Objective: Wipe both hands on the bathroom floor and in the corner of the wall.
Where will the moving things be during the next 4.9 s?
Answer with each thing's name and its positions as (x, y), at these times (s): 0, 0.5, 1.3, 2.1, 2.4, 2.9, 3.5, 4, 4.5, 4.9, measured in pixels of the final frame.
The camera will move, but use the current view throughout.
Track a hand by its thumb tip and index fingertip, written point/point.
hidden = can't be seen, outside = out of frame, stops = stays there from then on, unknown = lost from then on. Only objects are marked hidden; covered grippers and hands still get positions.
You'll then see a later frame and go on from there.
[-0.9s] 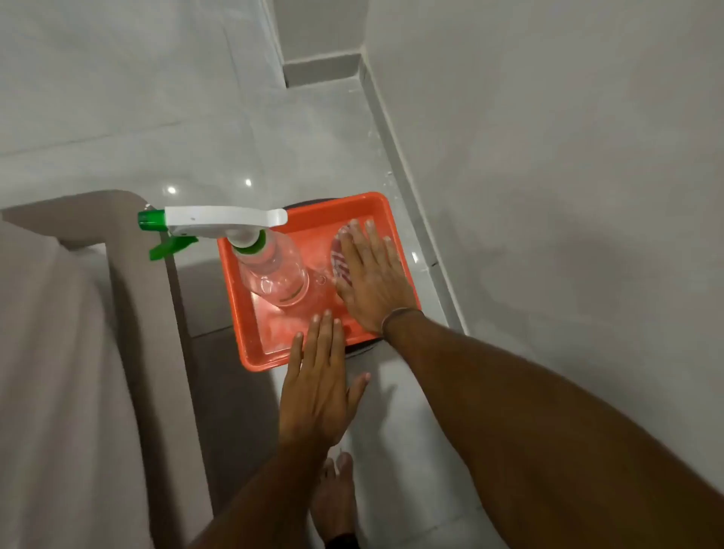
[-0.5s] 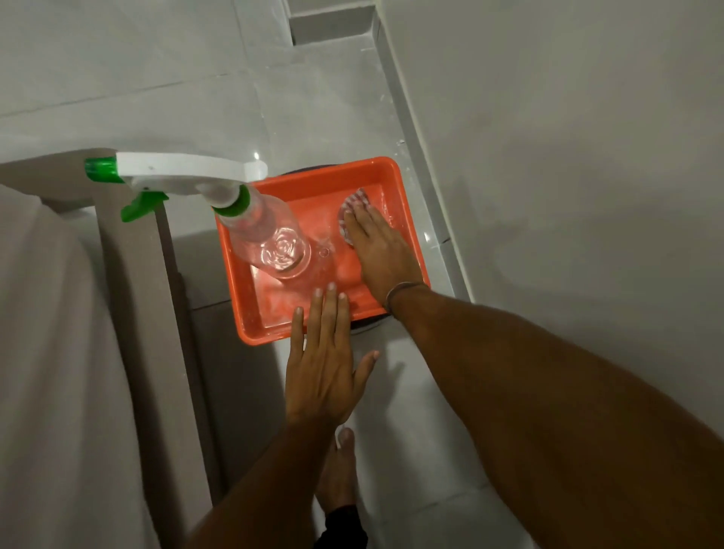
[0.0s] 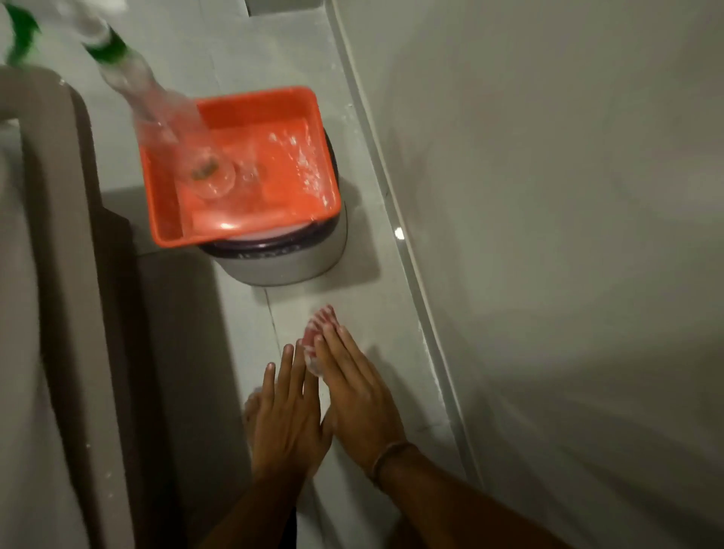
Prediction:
red and white striped cloth: (320, 337) (398, 334) (416, 319) (436, 387) (448, 427) (432, 373) (415, 313) (432, 372) (422, 338) (415, 313)
left hand: (343, 399)/(313, 356) (372, 383)/(346, 349) (357, 374)/(342, 345) stops
right hand: (335, 384)/(328, 338) (400, 356)/(399, 329) (400, 334)/(405, 313) (422, 409)/(427, 386) (435, 456)/(441, 433) (432, 445)/(437, 422) (393, 329)/(401, 308) (418, 393)/(424, 373) (419, 403)/(424, 382) (400, 329)/(400, 309)

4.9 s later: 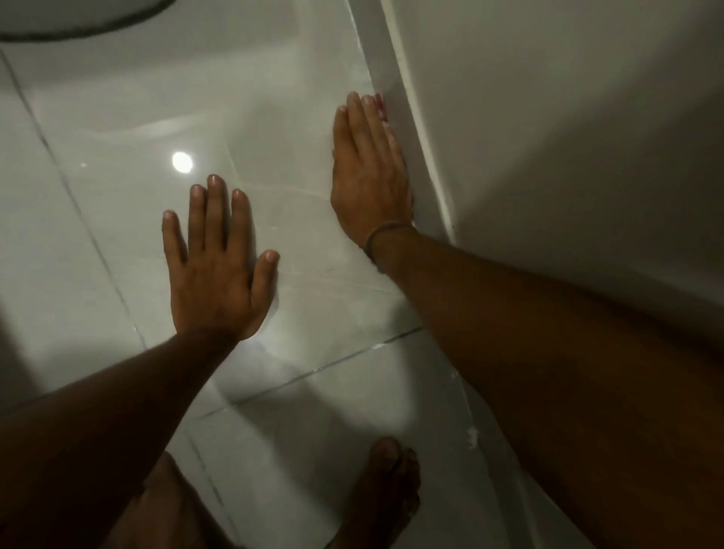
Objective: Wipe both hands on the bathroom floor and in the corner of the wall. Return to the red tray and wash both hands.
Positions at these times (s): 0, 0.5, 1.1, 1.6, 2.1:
red and white striped cloth: (380, 117) (419, 252) hidden hidden hidden
left hand: (267, 250)/(226, 191) (274, 262)/(225, 214) unknown
right hand: (351, 155)/(350, 110) (418, 296)/(401, 272) (545, 542)/(497, 437) unknown

